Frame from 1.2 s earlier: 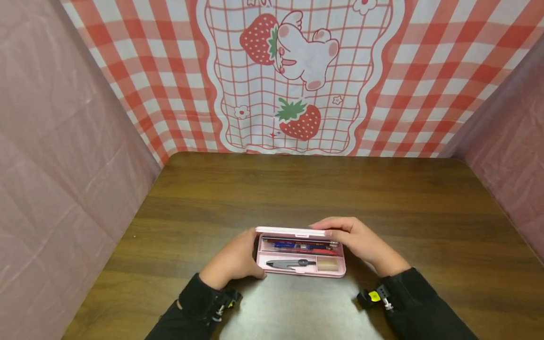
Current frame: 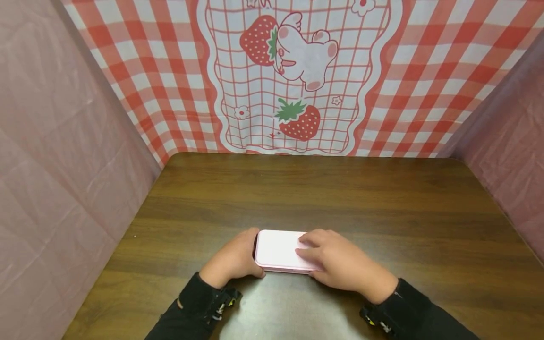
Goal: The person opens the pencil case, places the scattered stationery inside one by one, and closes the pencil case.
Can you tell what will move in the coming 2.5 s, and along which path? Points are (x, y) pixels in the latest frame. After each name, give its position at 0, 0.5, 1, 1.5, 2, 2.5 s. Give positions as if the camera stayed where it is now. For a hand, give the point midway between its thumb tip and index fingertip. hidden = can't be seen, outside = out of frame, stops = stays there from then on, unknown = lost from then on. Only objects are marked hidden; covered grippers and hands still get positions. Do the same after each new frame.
left hand: (269, 255) (269, 254) (269, 253) (269, 252) (272, 241) (270, 247)
right hand: (306, 261) (303, 257) (305, 258) (302, 263) (311, 260) (335, 251)

